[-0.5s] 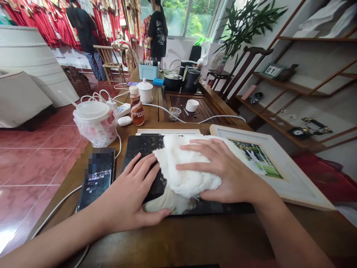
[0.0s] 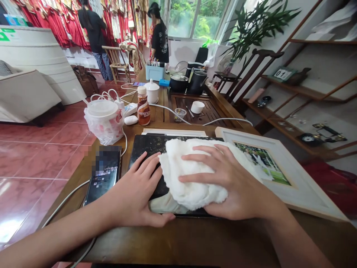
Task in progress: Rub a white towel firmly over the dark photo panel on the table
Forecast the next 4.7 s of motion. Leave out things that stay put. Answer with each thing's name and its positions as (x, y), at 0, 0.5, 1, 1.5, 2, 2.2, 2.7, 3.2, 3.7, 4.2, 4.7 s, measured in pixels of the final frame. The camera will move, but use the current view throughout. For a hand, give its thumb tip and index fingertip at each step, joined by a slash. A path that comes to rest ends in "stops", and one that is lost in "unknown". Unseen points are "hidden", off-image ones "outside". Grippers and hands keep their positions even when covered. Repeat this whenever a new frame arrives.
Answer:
white towel: (200, 173) (211, 157) (215, 154) (207, 159) (211, 158) (203, 170) (202, 176) (200, 182) (201, 178) (203, 174) (207, 165)
right hand: (206, 194)/(183, 178) (211, 177)/(196, 162) (211, 171)/(199, 156) (209, 181)/(193, 165) (209, 178)/(194, 163) (209, 191)/(189, 176) (210, 196)/(189, 181) (209, 204)/(187, 191) (208, 199)/(187, 186) (207, 198)/(188, 183) (208, 189)/(191, 171)

